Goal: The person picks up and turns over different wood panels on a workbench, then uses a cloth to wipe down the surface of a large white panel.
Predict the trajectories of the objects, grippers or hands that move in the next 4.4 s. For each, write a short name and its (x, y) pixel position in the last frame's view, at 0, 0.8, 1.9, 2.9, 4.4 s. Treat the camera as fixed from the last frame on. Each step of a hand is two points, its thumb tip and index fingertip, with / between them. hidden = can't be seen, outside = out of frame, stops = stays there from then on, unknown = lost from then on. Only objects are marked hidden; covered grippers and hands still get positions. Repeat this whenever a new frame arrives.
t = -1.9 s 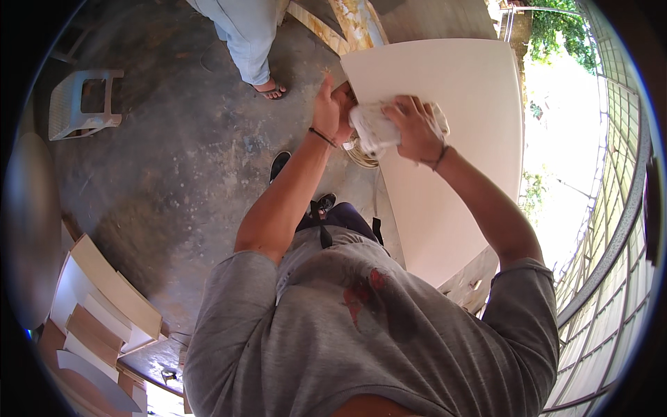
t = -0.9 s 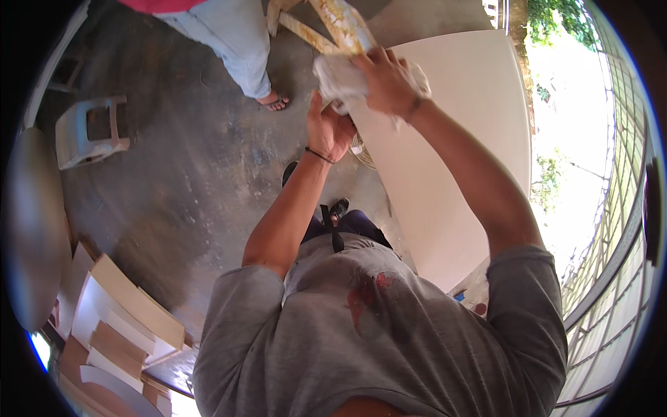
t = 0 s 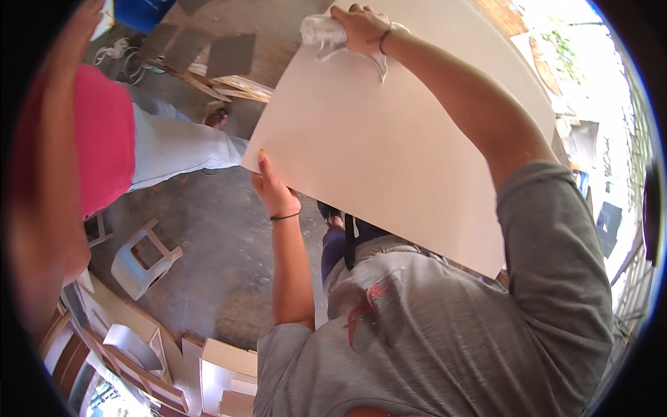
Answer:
white wiping cloth: (344, 31) (331, 92) outside (402, 198) (409, 56)
left hand: (263, 156)/(265, 144) (277, 178)/(284, 161) (270, 180)/(258, 170) (294, 89)/(275, 96) (334, 40)/(313, 47)
right hand: (351, 48)/(335, 23) (328, 99)/(317, 76) outside (401, 210)/(391, 181) (410, 67)/(401, 37)

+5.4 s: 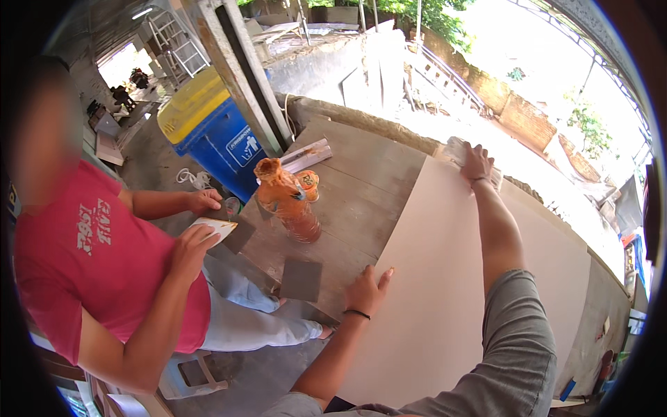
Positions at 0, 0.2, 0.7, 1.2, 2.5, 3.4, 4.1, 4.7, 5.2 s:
white wiping cloth: (468, 162) (501, 195) (461, 410) (484, 251) (461, 400) (517, 206) (511, 190) (481, 409) (524, 307)
left hand: (389, 270)/(370, 274) (397, 267)/(376, 265) (403, 255)/(384, 260) (400, 261)/(383, 268) (416, 252)/(394, 263) (400, 259)/(388, 261) (398, 258)/(386, 259) (389, 248)/(377, 252) (381, 252)/(370, 262)
right hand: (467, 166)/(464, 144) (502, 207)/(503, 183) outside/(457, 398) (483, 263)/(478, 237) outside/(476, 396) (516, 219)/(514, 196) (511, 200)/(507, 180) outside/(482, 398) (525, 315)/(527, 290)

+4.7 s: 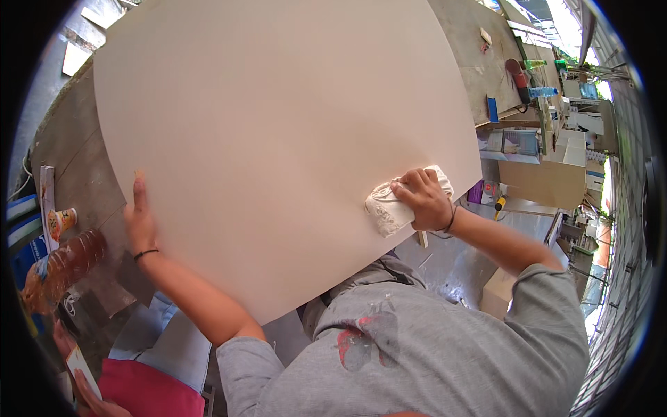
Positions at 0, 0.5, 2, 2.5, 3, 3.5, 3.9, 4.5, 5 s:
white wiping cloth: (406, 200) (344, 66) (426, 195) (382, 53) outside (394, 20) (445, 188) (406, 54) outside
left hand: (137, 178)/(146, 183) (132, 194)/(147, 201) (128, 188)/(134, 189) (127, 193)/(141, 199) (133, 198)/(144, 208) (131, 189)/(137, 192) (123, 172)/(110, 202) (117, 189)/(123, 215) (124, 188)/(119, 212)
right hand: (413, 215)/(395, 192) (354, 73)/(330, 47) (426, 200)/(415, 177) (385, 58)/(373, 36) outside (404, 34)/(394, 6) (444, 199)/(437, 174) (408, 58)/(399, 37) outside

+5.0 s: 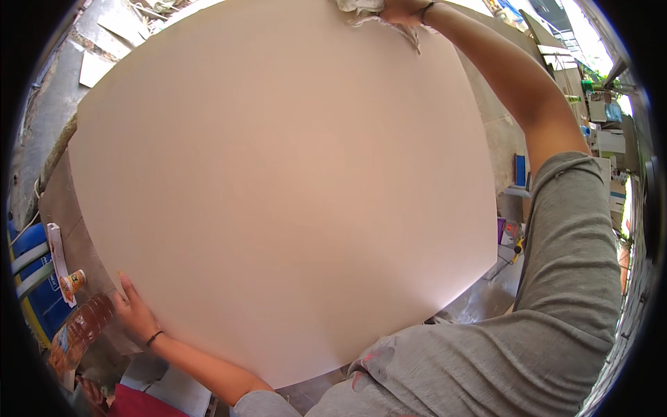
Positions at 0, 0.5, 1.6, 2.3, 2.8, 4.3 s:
white wiping cloth: (373, 7) (447, 38) (452, 113) (413, 6) outside (353, 21)
left hand: (122, 273)/(123, 283) (122, 259)/(122, 272) (117, 271)/(124, 283) (120, 272)/(127, 284) (114, 265)/(117, 283) (118, 273)/(124, 297)
right hand: (365, 10)/outside (453, 59)/(443, 23) (455, 116)/(445, 90) (408, 14)/outside outside (360, 25)/(346, 2)

